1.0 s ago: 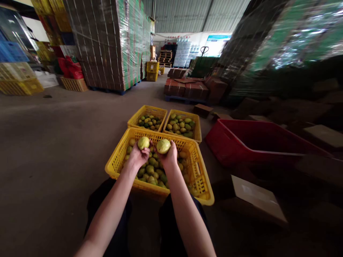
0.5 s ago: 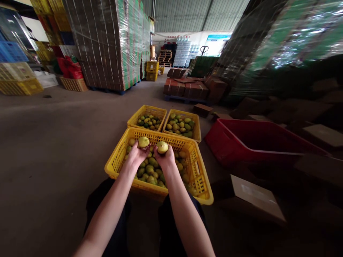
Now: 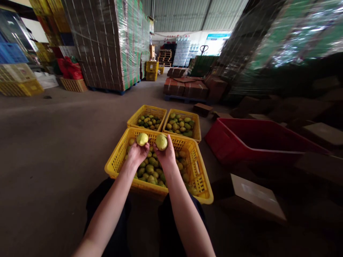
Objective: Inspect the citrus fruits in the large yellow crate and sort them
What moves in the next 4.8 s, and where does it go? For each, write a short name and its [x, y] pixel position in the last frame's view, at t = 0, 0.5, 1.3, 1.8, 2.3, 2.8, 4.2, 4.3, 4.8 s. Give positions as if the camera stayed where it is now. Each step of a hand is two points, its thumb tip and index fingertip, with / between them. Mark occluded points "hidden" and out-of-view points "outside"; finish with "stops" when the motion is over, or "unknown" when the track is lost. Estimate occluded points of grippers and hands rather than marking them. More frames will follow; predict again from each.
yellow-green lemon: [142, 139] [142, 143] [143, 149] [140, 146] [140, 143] [139, 147] [138, 145] stops
left hand: [142, 141]/[146, 134] [138, 137]/[143, 132] [144, 140]/[146, 141] [137, 140]/[142, 137] [138, 137]/[145, 134] [138, 138]/[140, 137] [133, 137]/[138, 137] [133, 139]/[138, 136] [133, 136]/[137, 136]
right hand: [166, 134]/[162, 137] [172, 137]/[165, 134] [162, 138]/[155, 138] [163, 138]/[159, 135] [167, 138]/[163, 134] [166, 139]/[163, 136] stops

